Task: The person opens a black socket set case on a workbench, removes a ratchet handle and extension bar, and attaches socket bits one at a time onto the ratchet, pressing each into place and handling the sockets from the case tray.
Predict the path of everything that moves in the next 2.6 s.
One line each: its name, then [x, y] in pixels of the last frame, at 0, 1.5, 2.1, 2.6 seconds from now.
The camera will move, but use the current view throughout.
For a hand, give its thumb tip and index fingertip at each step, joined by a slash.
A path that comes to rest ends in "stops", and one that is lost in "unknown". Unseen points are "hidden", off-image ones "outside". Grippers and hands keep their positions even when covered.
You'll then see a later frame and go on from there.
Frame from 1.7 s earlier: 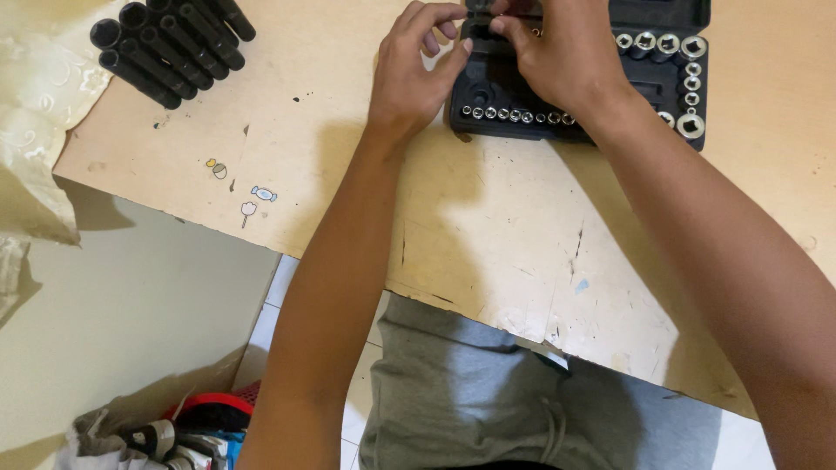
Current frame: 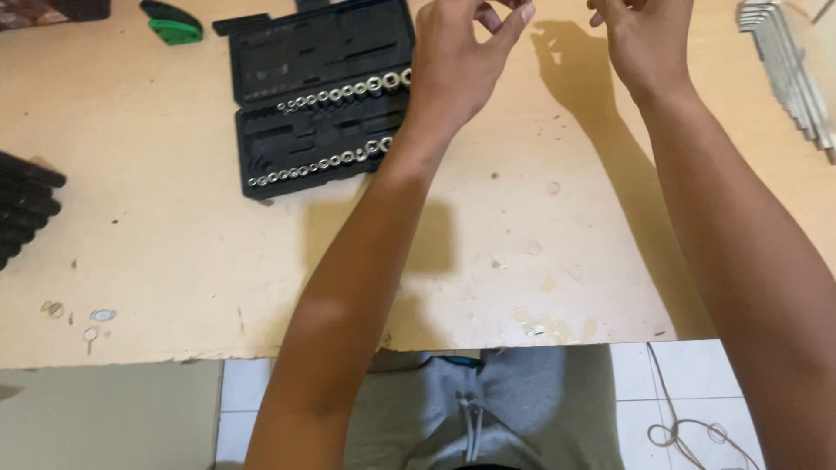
left hand: [528, 5]/outside [589, 25]/[597, 6] [590, 23]/outside [593, 22]/outside

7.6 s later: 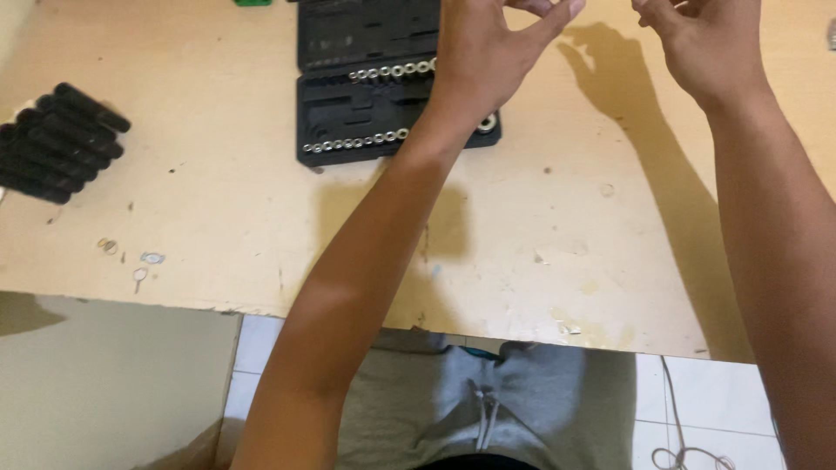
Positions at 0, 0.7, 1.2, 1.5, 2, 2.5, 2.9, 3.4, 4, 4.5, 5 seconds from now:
tiny chrome socket: hidden [666, 0] [677, 0] outside outside outside outside outside outside stops
right hand: [645, 0]/outside outside outside outside outside outside outside outside outside outside [416, 42]/[419, 32]

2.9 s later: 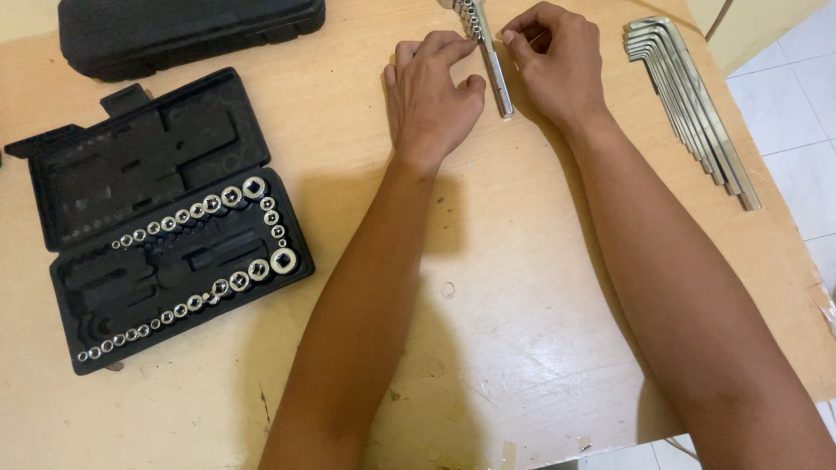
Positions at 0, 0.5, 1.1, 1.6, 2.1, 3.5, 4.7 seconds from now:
small chrome socket: [116, 244] [116, 244] [116, 244] [116, 244] [116, 244] [67, 266] [446, 73]
left hand: [472, 83]/[473, 48] [471, 82]/[472, 49] [452, 70]/[460, 51] [392, 76]/[395, 62] [95, 244]/[75, 209] [78, 281]/[26, 258] [454, 89]/[443, 65]
right hand: [509, 32]/[511, 34] [508, 33]/[511, 32] [511, 26]/[512, 26] [447, 37]/[443, 39] [152, 197]/[153, 183] [70, 253]/[73, 244] [540, 13]/[522, 40]

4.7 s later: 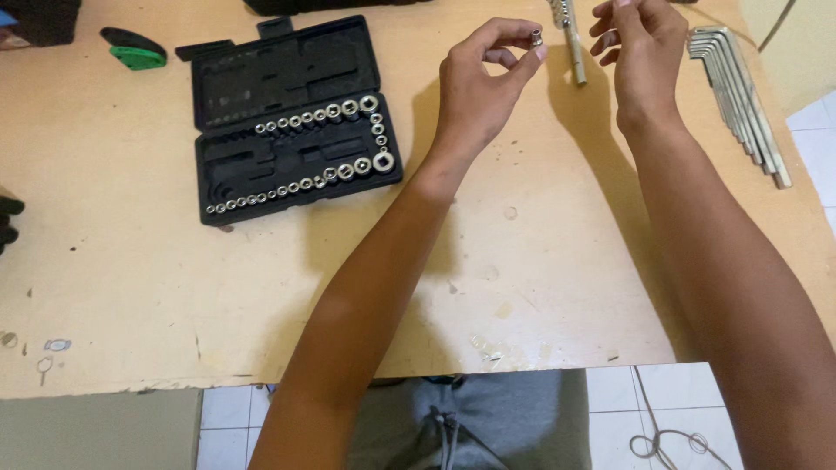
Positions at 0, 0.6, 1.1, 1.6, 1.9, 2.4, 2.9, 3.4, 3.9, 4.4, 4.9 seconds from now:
small chrome socket: [536, 38] [563, 42] [567, 34] [571, 29] [569, 27] [571, 22] [570, 21] [571, 23] stops
left hand: [540, 53]/[533, 31] [564, 47]/[562, 33] [552, 63]/[556, 53] [551, 60]/[559, 45] [552, 59]/[562, 39] [548, 59]/[559, 33] [548, 60]/[559, 30] [548, 59]/[558, 31] [544, 59]/[559, 39] [520, 94]/[527, 69] [229, 121]/[232, 103]
right hand: outside/[601, 22] [608, 28]/[597, 41] [609, 33]/[605, 35] [594, 42]/[596, 41] [595, 43]/[594, 43] [593, 41]/[593, 41] [592, 40]/[592, 42] [591, 42]/[592, 43] [588, 43]/[594, 35] [568, 45]/[564, 14] [337, 87]/[326, 59]

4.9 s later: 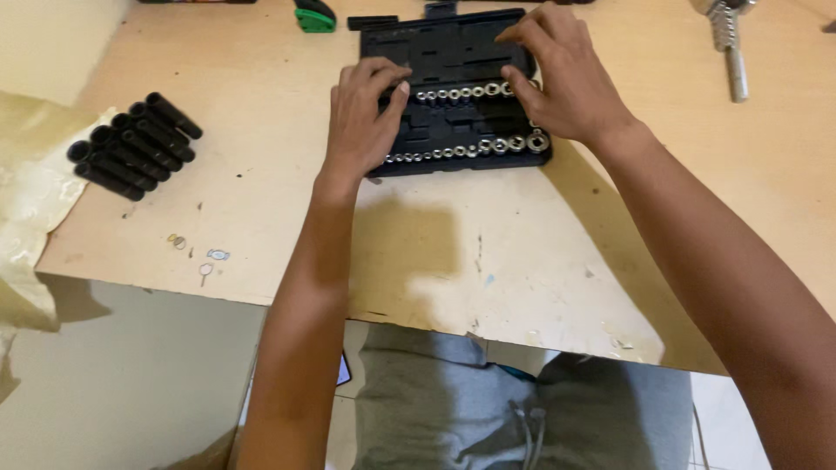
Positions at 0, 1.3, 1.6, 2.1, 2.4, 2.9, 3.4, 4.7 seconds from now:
small chrome socket: [422, 95] [382, 79] [378, 79] [379, 77] [355, 57] [598, 18] [737, 34] [758, 43]
left hand: [407, 91]/[410, 76] [387, 97]/[375, 69] [383, 92]/[373, 69] [382, 88]/[373, 72] [368, 66]/[353, 47] [598, 27]/outside [738, 45]/[733, 29] [729, 74]/[742, 60]
right hand: [509, 73]/[508, 46] [386, 85]/[381, 69] [400, 88]/[389, 51] [531, 64]/[530, 37] [668, 55]/[669, 32] [779, 75]/[788, 63] [807, 64]/[813, 49] [786, 68]/[797, 54]

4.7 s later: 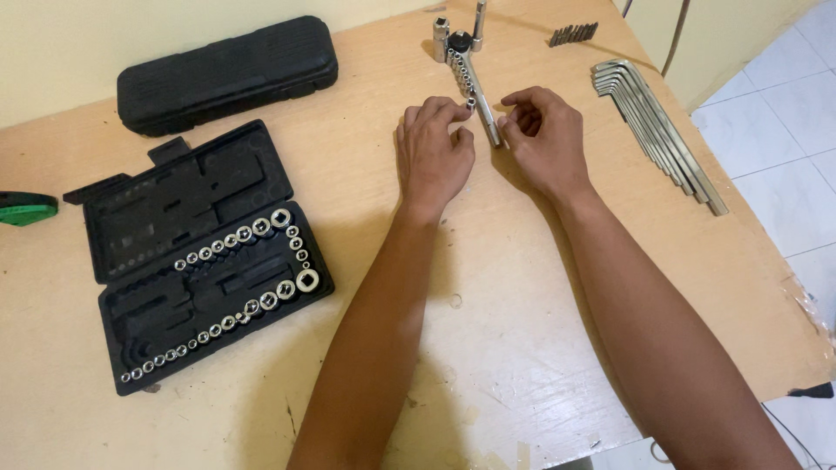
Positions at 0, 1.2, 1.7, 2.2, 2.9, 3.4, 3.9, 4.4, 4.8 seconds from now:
chrome socket: [180, 264] [180, 264] [180, 264] [180, 264] [180, 264] [180, 264] [180, 264] [166, 238] [125, 260]
left hand: [461, 135]/[467, 118] [469, 139]/[466, 107] [467, 139]/[467, 110] [466, 139]/[467, 108] [465, 148]/[459, 126] [250, 215]/[255, 192] [88, 284]/[89, 252] [101, 285]/[91, 255] [87, 301]/[67, 282]
right hand: [502, 119]/[506, 105] [499, 122]/[502, 108] [500, 122]/[501, 108] [498, 120]/[501, 108] [480, 118]/[504, 69] [355, 215]/[349, 211] [194, 256]/[178, 239] [176, 244]/[166, 229] [140, 257]/[127, 247]

